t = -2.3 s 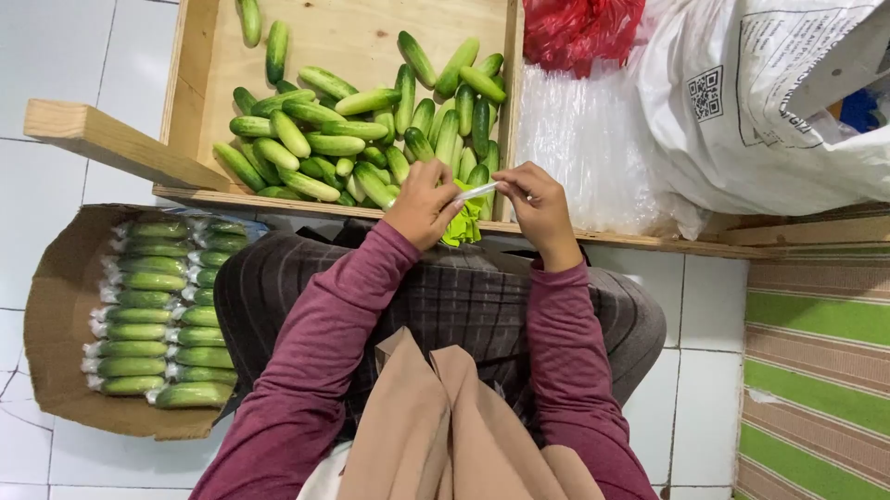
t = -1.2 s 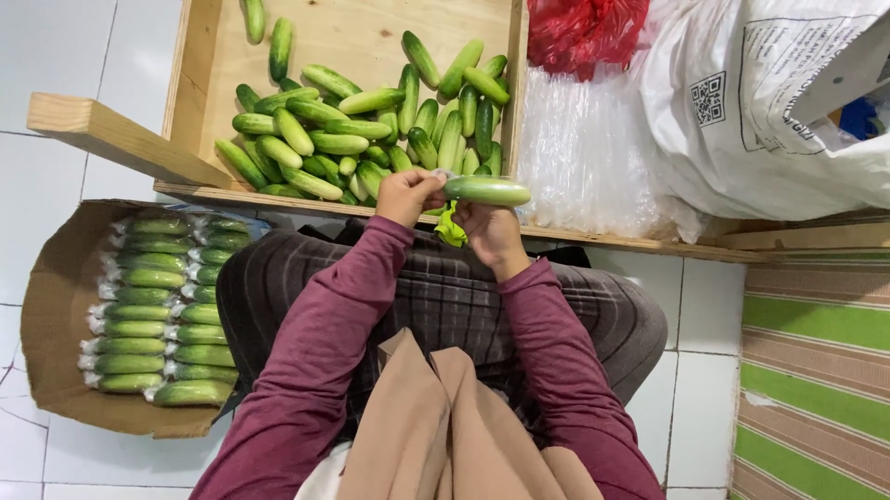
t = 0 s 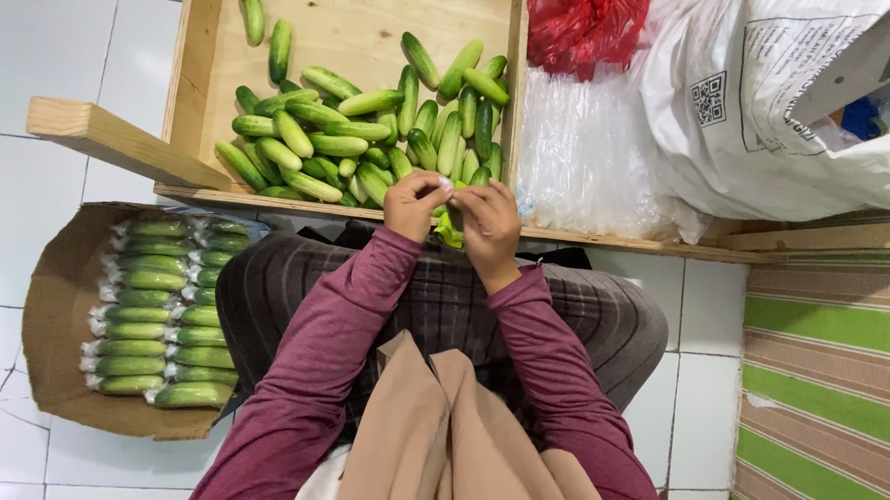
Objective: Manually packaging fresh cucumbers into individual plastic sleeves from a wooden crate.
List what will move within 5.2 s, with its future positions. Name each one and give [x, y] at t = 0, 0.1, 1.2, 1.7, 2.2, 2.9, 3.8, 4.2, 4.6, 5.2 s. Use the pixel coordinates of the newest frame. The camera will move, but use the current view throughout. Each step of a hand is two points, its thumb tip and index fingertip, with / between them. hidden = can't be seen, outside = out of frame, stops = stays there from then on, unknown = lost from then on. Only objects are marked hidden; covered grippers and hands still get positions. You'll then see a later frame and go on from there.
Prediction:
cucumber wrapped in clear plastic: [456, 211] [461, 217] [466, 233] [466, 225] [453, 228] [459, 233] [473, 228] [453, 196] [390, 213] [170, 362]
left hand: [449, 188]/[448, 184] [458, 190]/[453, 185] [465, 208]/[460, 203] [461, 205]/[458, 195] [456, 191]/[462, 177] [464, 205]/[470, 197] [470, 197]/[460, 171] [438, 168]/[418, 149] [361, 172]/[355, 164] [193, 375]/[185, 382]
right hand: [456, 198]/[453, 198] [462, 193]/[461, 193] [465, 205]/[457, 184] [467, 205]/[463, 182] [471, 193]/[465, 185] [471, 194]/[469, 195] [499, 177]/[487, 168] [457, 231]/[463, 195] [416, 227]/[412, 205] [191, 366]/[188, 351]

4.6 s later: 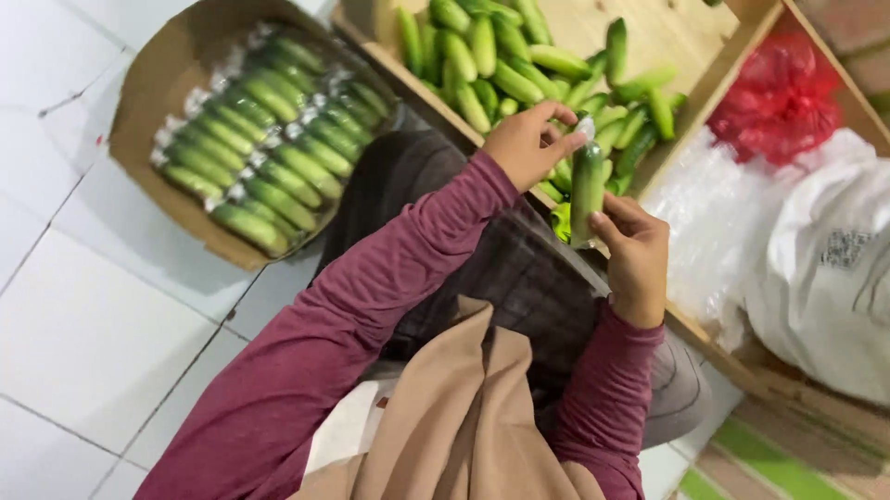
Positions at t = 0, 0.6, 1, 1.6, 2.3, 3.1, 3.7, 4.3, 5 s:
cucumber wrapped in clear plastic: [587, 187] [267, 191] [277, 205] [279, 205] [255, 205] stops
bright lime-green cloth: [563, 222] [563, 222] [563, 222] [563, 222] [563, 222] [578, 203] [557, 207] [565, 207] [625, 204]
dark green cucumber: [636, 150] [636, 150] [636, 150] [636, 150] [636, 150] [636, 150] [636, 150] [628, 150] [591, 172]
left hand: [585, 135]/[572, 122] [255, 211]/[246, 213] [256, 210]/[249, 225] [258, 217]/[262, 217] [366, 140]/[357, 123] [547, 215]/[559, 193] [592, 170]/[587, 171] [622, 160]/[612, 150] [598, 142]/[581, 149]
right hand: [590, 213]/[596, 190] [286, 207]/[287, 191] [295, 218]/[300, 207] [303, 220]/[307, 214] [419, 190]/[422, 169] [569, 235]/[597, 207] [560, 229]/[567, 210] [556, 216]/[567, 209] [616, 208]/[628, 204]

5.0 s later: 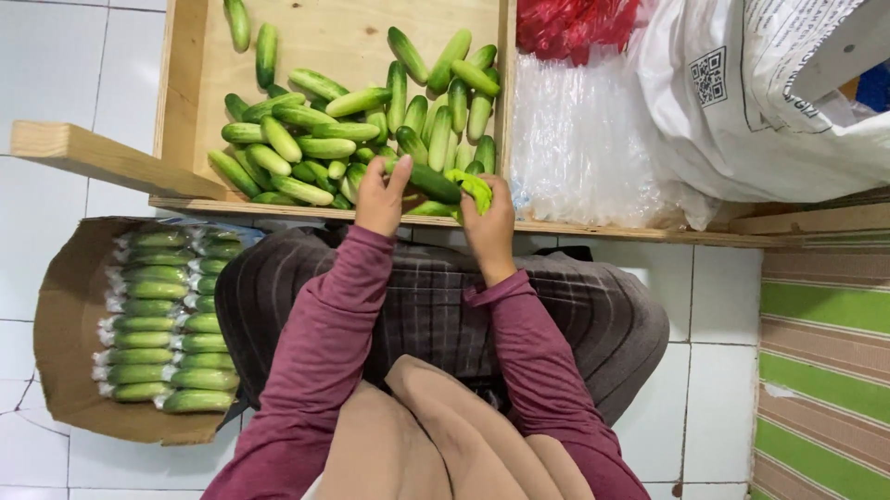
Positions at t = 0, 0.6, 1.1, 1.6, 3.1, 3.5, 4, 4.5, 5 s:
bright lime-green cloth: [471, 189] [417, 205] [446, 191] [448, 191] [429, 204] [463, 187] [442, 195] [426, 204] [434, 202]
dark green cucumber: [428, 181] [419, 213] [440, 224] [443, 220] [422, 203] [449, 221] [434, 211] [427, 187] [427, 205]
left hand: [408, 157]/[408, 167] [402, 170]/[411, 168] [441, 186]/[448, 170] [436, 190]/[447, 181] [415, 170]/[412, 159] [451, 192]/[450, 178] [439, 183]/[443, 172] [408, 175]/[419, 165] [423, 177]/[426, 172]
right hand: [466, 197]/[476, 186] [419, 224]/[420, 201] [451, 203]/[456, 165] [452, 201]/[456, 165] [428, 223]/[434, 180] [471, 194]/[476, 160] [443, 211]/[449, 169] [427, 223]/[428, 181] [435, 216]/[443, 173]

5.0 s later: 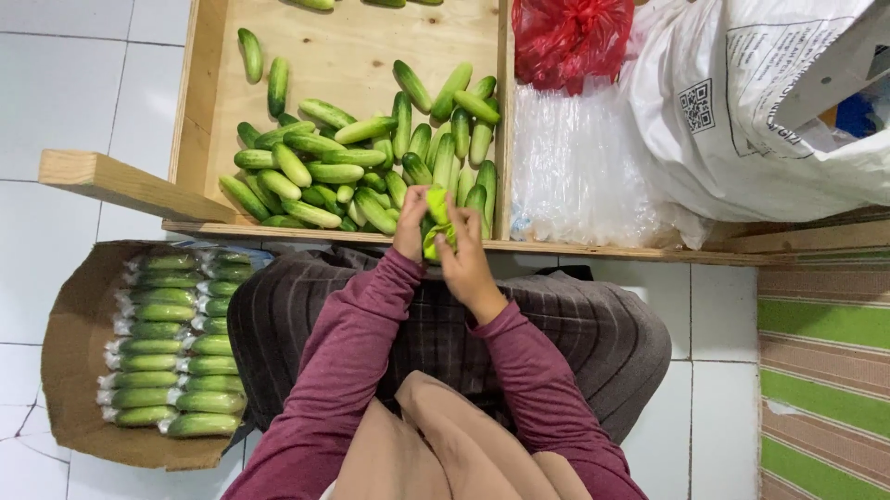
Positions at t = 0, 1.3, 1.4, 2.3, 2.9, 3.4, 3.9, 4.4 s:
bright lime-green cloth: [438, 219] [462, 207] [446, 213] [433, 222] [460, 210] [455, 215] [436, 228] [468, 212]
dark green cucumber: [430, 222] [448, 240] [439, 235] [425, 222] [449, 245] [445, 232] [423, 213] [449, 246]
left hand: [426, 195]/[428, 191] [448, 205]/[453, 195] [431, 203]/[436, 198] [424, 190]/[426, 183] [447, 204]/[449, 199] [446, 197]/[443, 189] [409, 188]/[415, 186] [456, 202]/[457, 196]
right hand: [439, 233]/[447, 192] [467, 214]/[473, 180] [448, 223]/[457, 185] [433, 239]/[443, 196] [463, 212]/[470, 186] [456, 217]/[461, 194] [431, 234]/[438, 202] [466, 209]/[462, 193]

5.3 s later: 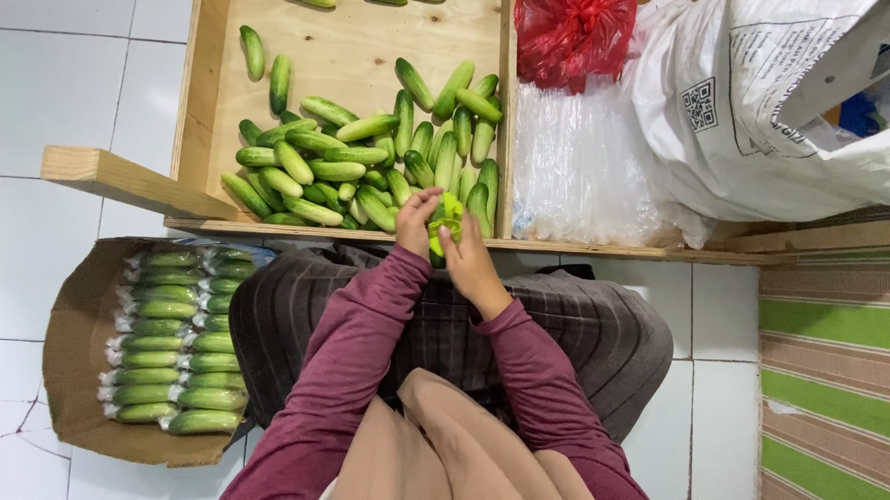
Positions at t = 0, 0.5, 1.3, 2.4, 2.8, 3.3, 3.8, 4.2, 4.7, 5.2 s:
bright lime-green cloth: [446, 219] [437, 229] [457, 226] [493, 212] [440, 228] [474, 217] [444, 232] [472, 220] [448, 230] [464, 220]
dark green cucumber: [438, 240] [425, 212] [443, 213] [470, 244] [426, 211] [456, 239] [438, 210] [452, 243] [439, 218] [448, 234]
left hand: [435, 197]/[439, 189] [413, 194]/[420, 185] [426, 194]/[430, 184] [476, 213]/[479, 201] [414, 193]/[427, 180] [450, 199]/[456, 200] [421, 190]/[421, 188] [456, 202]/[456, 194] [422, 194]/[430, 185] [434, 193]/[438, 188]
right hand: [440, 223]/[452, 199] [430, 235]/[444, 199] [438, 232]/[453, 228] [494, 210]/[482, 215] [426, 238]/[438, 217] [467, 199]/[465, 200] [436, 233]/[450, 230] [471, 207]/[469, 217] [439, 226]/[444, 232] [459, 206]/[469, 213]

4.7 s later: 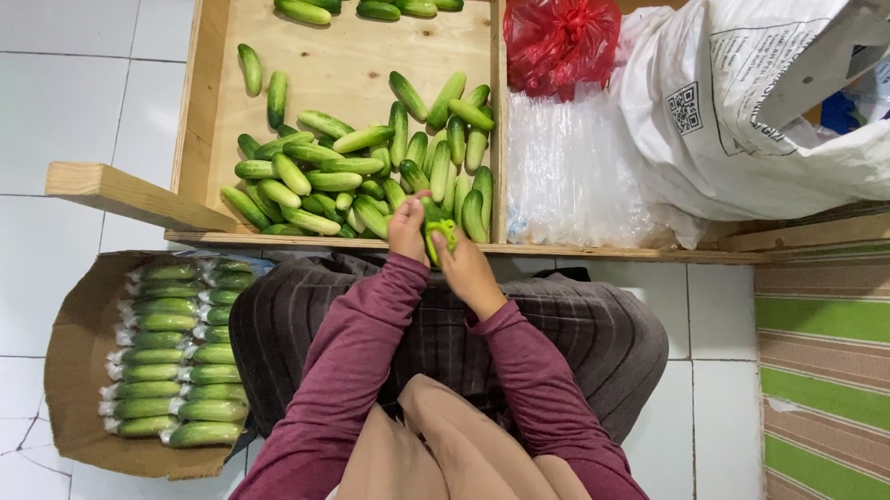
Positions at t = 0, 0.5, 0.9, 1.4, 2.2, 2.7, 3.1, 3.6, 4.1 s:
bright lime-green cloth: [441, 236] [456, 226] [458, 215] [461, 223] stops
dark green cucumber: [432, 225] [442, 241] [437, 232] [509, 262] [567, 254] [556, 254] [561, 249] [567, 247] [543, 246]
clear plastic sleeve: hidden hidden hidden hidden hidden hidden [567, 149] [563, 133] [457, 193]
left hand: [415, 202]/[423, 193] [427, 201]/[431, 196] [414, 201]/[417, 196] [499, 228]/[502, 228] [575, 185]/[580, 165] [570, 170]/[566, 167] [563, 159]/[556, 151] [556, 126]/[549, 122] [441, 202]/[420, 184]
right hand: [430, 231]/[436, 238] [450, 211]/[461, 219] [460, 225]/[477, 207] [504, 267]/[518, 250] [557, 259]/[563, 243] [548, 256]/[551, 244] [554, 253]/[557, 240] [557, 250]/[561, 236] [539, 261]/[547, 224]

